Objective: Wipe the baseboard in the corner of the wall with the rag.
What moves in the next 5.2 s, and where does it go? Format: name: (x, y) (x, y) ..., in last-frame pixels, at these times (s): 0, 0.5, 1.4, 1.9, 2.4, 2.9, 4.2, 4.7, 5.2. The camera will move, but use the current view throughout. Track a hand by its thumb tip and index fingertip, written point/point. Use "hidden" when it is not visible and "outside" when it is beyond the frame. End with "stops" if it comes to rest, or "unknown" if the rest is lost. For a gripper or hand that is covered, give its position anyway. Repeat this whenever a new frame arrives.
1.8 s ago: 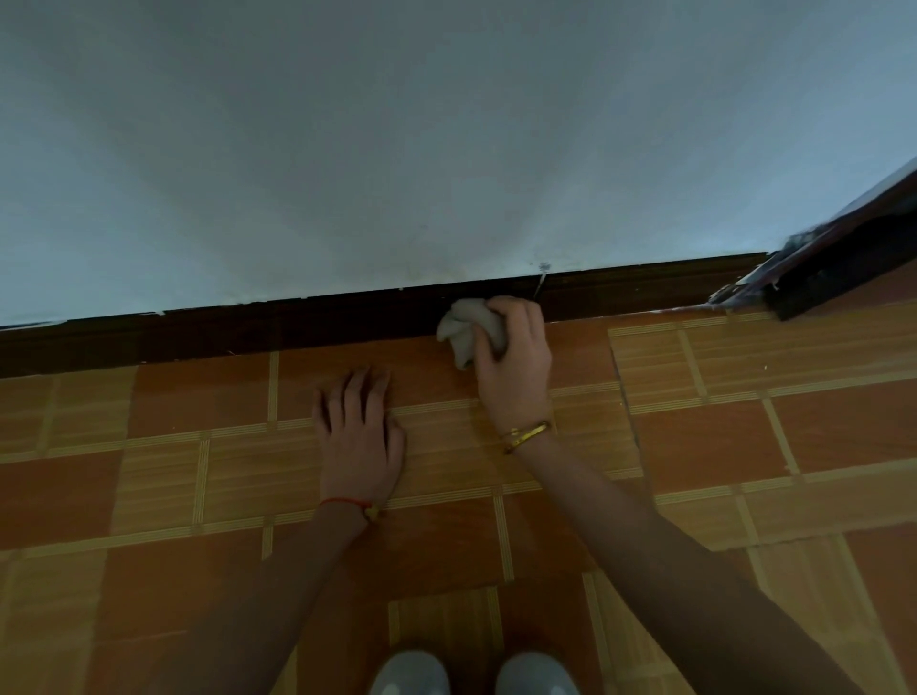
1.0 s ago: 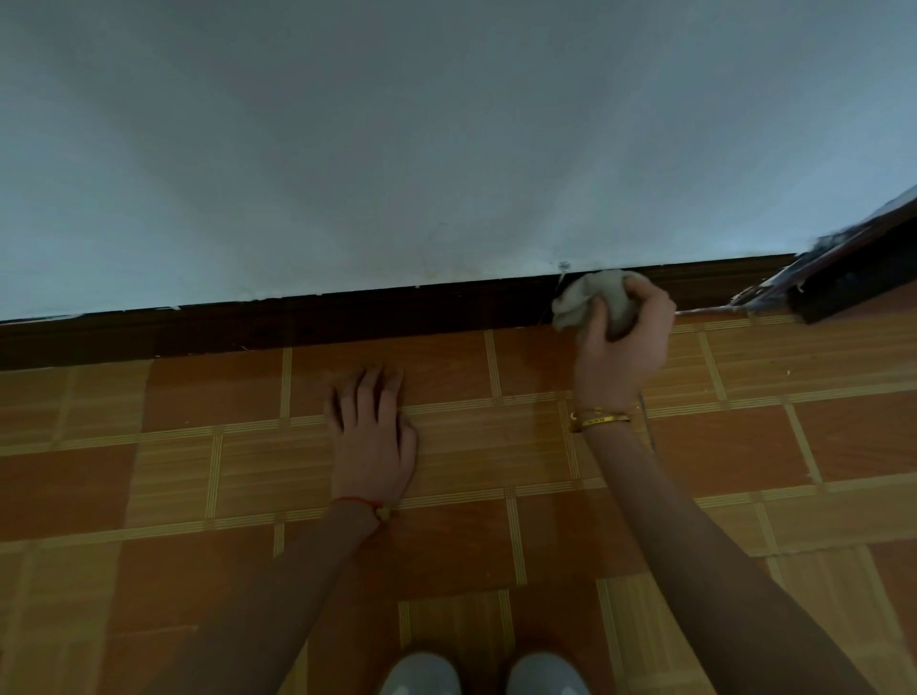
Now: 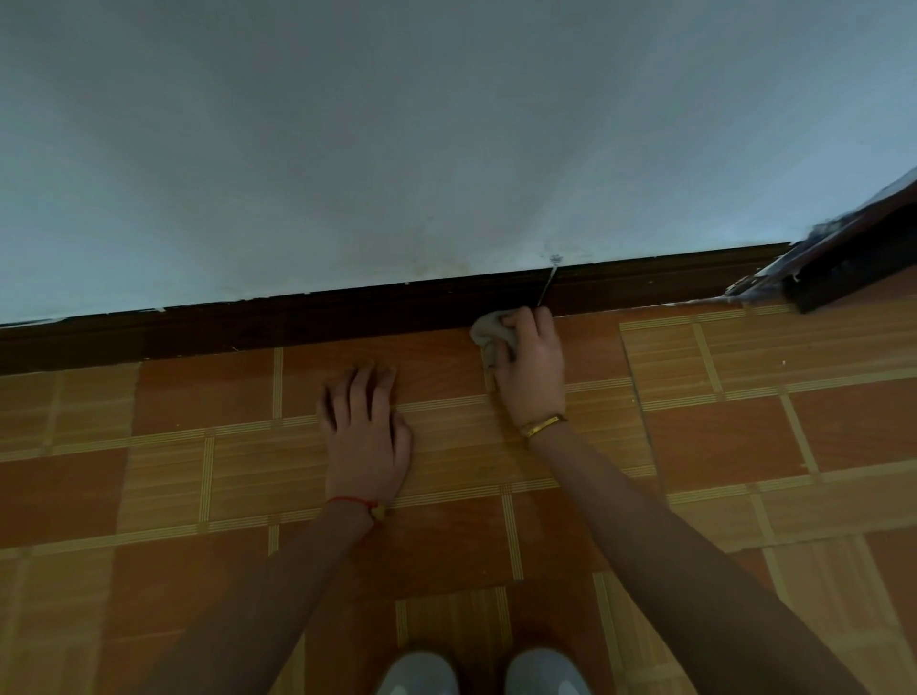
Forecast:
grey rag: (494, 334) (553, 335) (612, 333) (658, 320) (708, 279) (735, 278) (625, 293) (467, 305) (481, 306)
left hand: (395, 414)/(387, 375) (395, 414)/(385, 374) (525, 387)/(517, 353) (526, 387)/(516, 354) (527, 387)/(516, 353) (524, 387)/(517, 352) (501, 391)/(495, 356) (389, 425)/(382, 387) (344, 435)/(337, 399)
right hand: (505, 347)/(505, 322) (573, 342)/(572, 319) (633, 336)/(629, 313) (673, 326)/(683, 304) (717, 277)/(740, 263) (742, 286)/(766, 266) (632, 297)/(649, 285) (471, 311)/(478, 298) (482, 314)/(496, 301)

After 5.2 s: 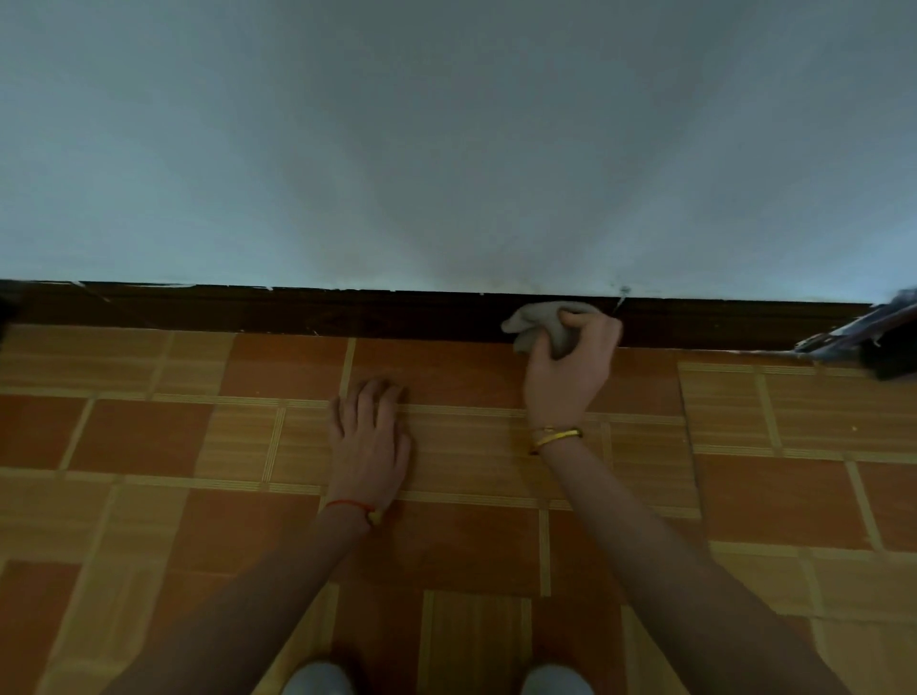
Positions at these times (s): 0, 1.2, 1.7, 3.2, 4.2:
grey rag: (546, 325) (504, 325) (475, 337) (639, 366) (612, 364)
left hand: (399, 426)/(397, 393) (367, 429)/(362, 394) (367, 429)/(362, 394) (490, 424)/(493, 386) (501, 424)/(503, 387)
right hand: (546, 333)/(561, 322) (506, 330)/(518, 319) (484, 355)/(477, 334) (658, 378)/(662, 362) (627, 380)/(630, 353)

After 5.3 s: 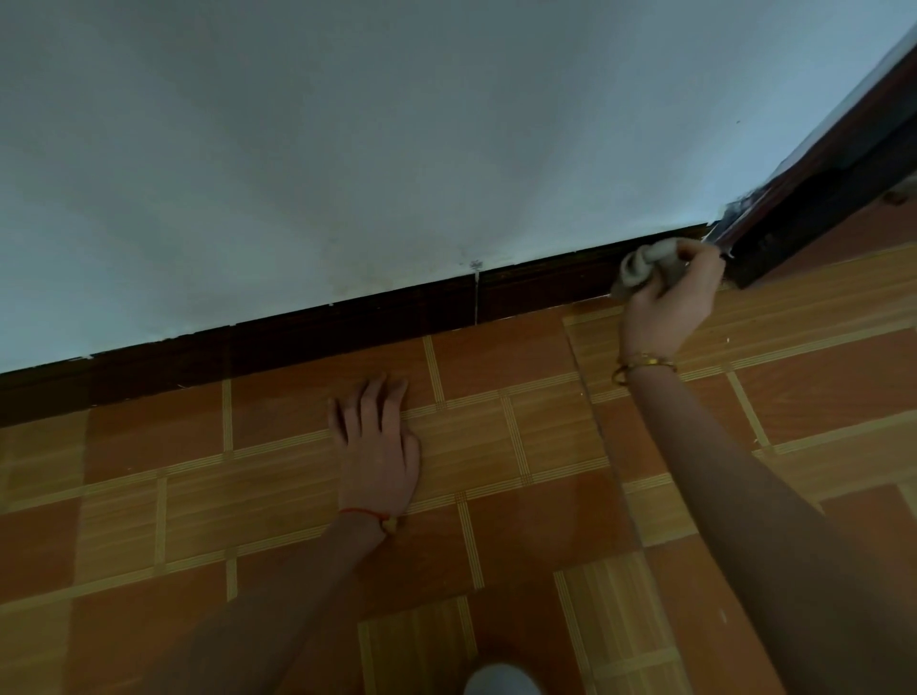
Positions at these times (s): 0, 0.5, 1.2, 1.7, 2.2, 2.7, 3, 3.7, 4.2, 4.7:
grey rag: (649, 267) (668, 268) (526, 326) (500, 301) (638, 267) (656, 295) (631, 303) (632, 314) (614, 337) hidden
left hand: (403, 427)/(399, 388) (403, 428)/(399, 389) (405, 430)/(398, 391) (406, 429)/(398, 390) (402, 427)/(398, 389) (476, 400)/(472, 368) (480, 403)/(473, 371) (509, 434)/(488, 397) (493, 442)/(479, 407) unknown
right hand: (661, 282)/(670, 254) (683, 285)/(692, 254) (543, 333)/(542, 310) (511, 305)/(517, 283) (647, 274)/(658, 251) (672, 303)/(670, 278) (642, 311)/(641, 288) (648, 326)/(644, 296) (629, 339)/(616, 309) unknown

